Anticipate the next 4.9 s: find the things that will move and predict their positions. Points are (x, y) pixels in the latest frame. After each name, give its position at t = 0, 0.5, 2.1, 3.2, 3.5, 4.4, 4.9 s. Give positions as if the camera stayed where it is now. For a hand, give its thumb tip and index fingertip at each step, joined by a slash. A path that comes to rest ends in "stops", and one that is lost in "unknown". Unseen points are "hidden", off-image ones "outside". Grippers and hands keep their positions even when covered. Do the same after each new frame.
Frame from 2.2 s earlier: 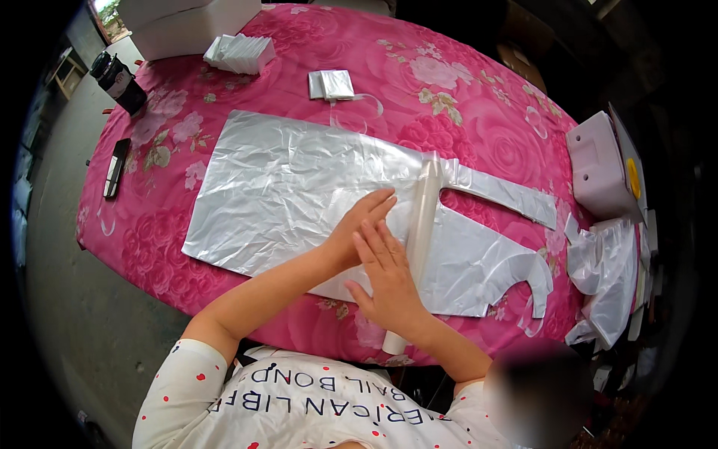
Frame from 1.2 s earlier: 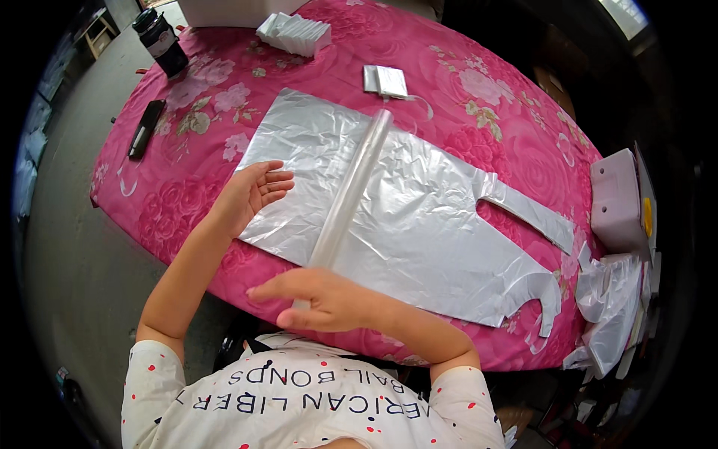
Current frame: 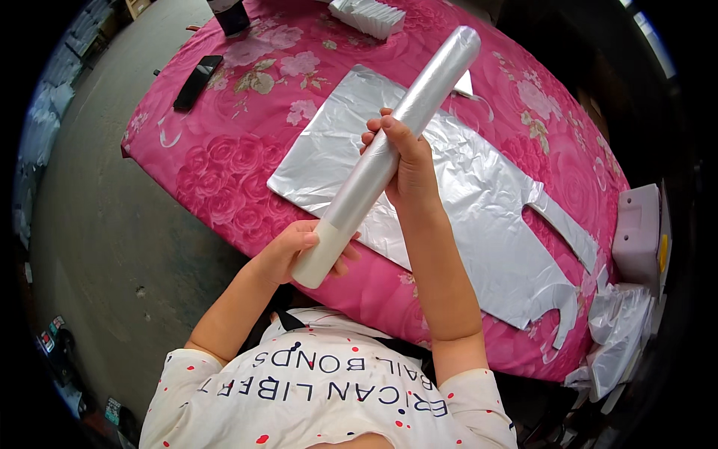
cream plastic rolling tube: (385, 157) (414, 194) (363, 275) (430, 232) (430, 232) (431, 234) (481, 233)
thin white plastic apron: (398, 137) (438, 175) (442, 238) (437, 214) (439, 208) (433, 209) (425, 227)
left hand: (318, 233)/(351, 235) (373, 250)/(378, 251) (289, 318)/(297, 314) (392, 311)/(417, 263) unknown
right hand: (386, 119)/(381, 115) (412, 174)/(416, 168) (513, 207)/(511, 211) (493, 168)/(499, 158) (486, 178)/(489, 166) (440, 248)/(448, 221) (485, 256)/(494, 229)

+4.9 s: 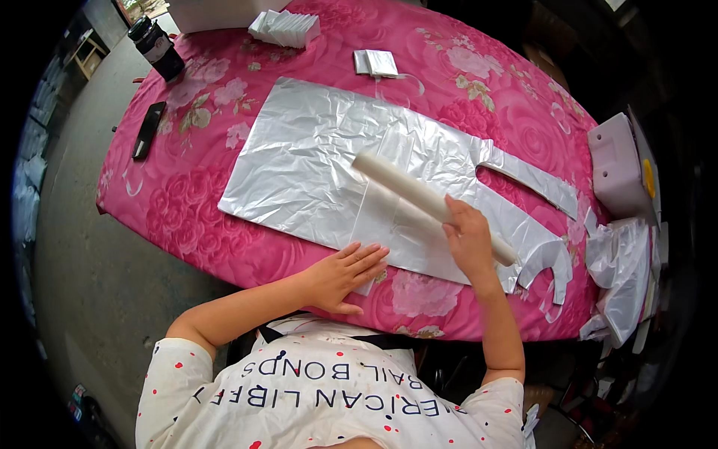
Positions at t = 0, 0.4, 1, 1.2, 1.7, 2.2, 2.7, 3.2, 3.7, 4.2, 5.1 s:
cream plastic rolling tube: (436, 205) (395, 170) (403, 156) stops
thin white plastic apron: (377, 213) (377, 215) (373, 227) (373, 228) (374, 232) (380, 211) (381, 204) (383, 200) (381, 227) (370, 244) (371, 224)
left hand: (364, 311)/(386, 263) (368, 325)/(391, 284) (344, 307)/(355, 298) (348, 300)/(354, 294) (352, 275)/(368, 240) (365, 225)/(365, 202) (383, 268)/(377, 215) (368, 240)/(377, 211) (366, 262)/(374, 248) (346, 269)/(367, 252) (354, 230)/(338, 196)
right hand: (448, 228)/(449, 198) (409, 181)/(399, 156) (392, 259)/(374, 239) (392, 257)/(373, 234) (387, 247)/(376, 232) (391, 227)/(390, 225) (389, 222)/(399, 217) (397, 216)/(389, 197) (399, 233)/(386, 228) (385, 266)/(378, 253) (384, 225)/(390, 241)

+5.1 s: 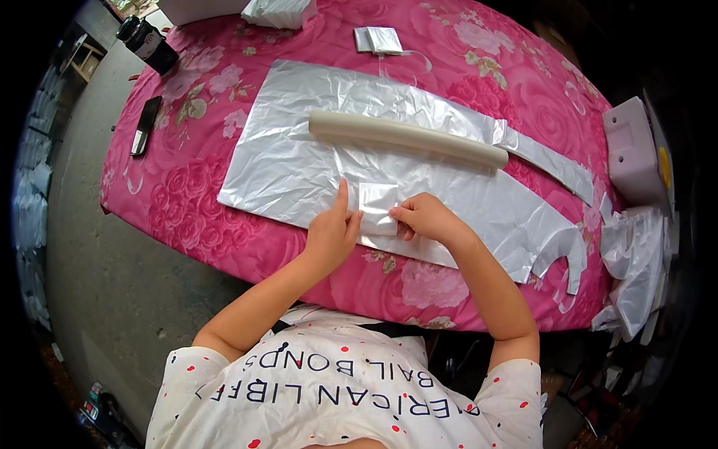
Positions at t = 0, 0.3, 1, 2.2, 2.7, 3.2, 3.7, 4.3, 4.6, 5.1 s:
cream plastic rolling tube: (409, 138) (409, 138) (409, 138) (409, 138) (409, 138) (409, 138) (420, 193) (460, 209) stops
thin white plastic apron: (377, 210) (377, 206) (380, 212) hidden (389, 39) (395, 43) stops
thin white plastic apron: (353, 168) (353, 168) (353, 168) (353, 168) (353, 168) (353, 168) (353, 168) (425, 172) (435, 177) (422, 175)
left hand: (358, 217)/(341, 182) (361, 218)/(339, 176) (401, 255)/(382, 186) (283, 301)/(284, 299) (305, 267)/(308, 244) (308, 267)/(314, 247) (402, 248)/(405, 196) (459, 259)/(470, 204) (461, 258)/(475, 210) unknown
right hand: (391, 211)/(397, 227) (389, 209)/(397, 225) (391, 223)/(401, 227) (282, 303)/(269, 281) (397, 40)/(396, 42) (414, 89)/(423, 77) (439, 249)/(453, 216) (571, 271)/(588, 267) (502, 233)/(523, 209) (567, 257)/(572, 252)

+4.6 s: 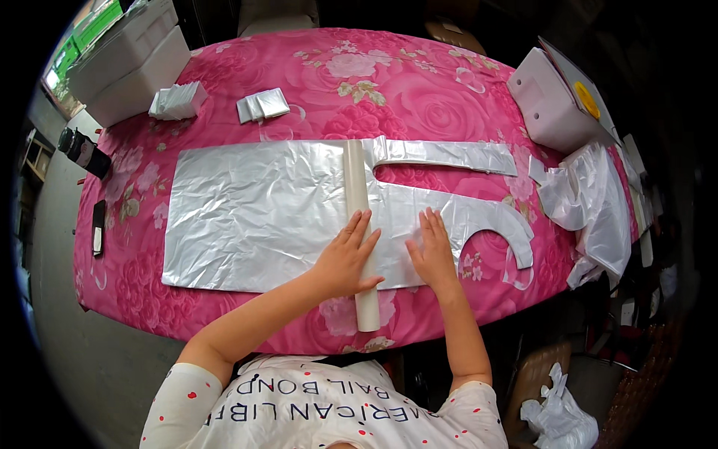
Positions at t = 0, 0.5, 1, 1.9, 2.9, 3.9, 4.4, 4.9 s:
cream plastic rolling tube: (361, 236) (361, 235) (361, 234) (370, 238) (366, 243) (366, 243) (365, 239) (299, 231)
thin white plastic apron: (328, 214) (327, 214) (307, 216) (288, 218) (298, 220) (265, 214) (264, 215) (247, 228)
right hand: (418, 240)/(431, 210) (510, 233)/(513, 227) (345, 292)/(351, 270) (364, 324)/(385, 324) (456, 137)/(442, 129) (225, 276)/(212, 234) (370, 263)/(375, 231) (256, 309)/(243, 285)

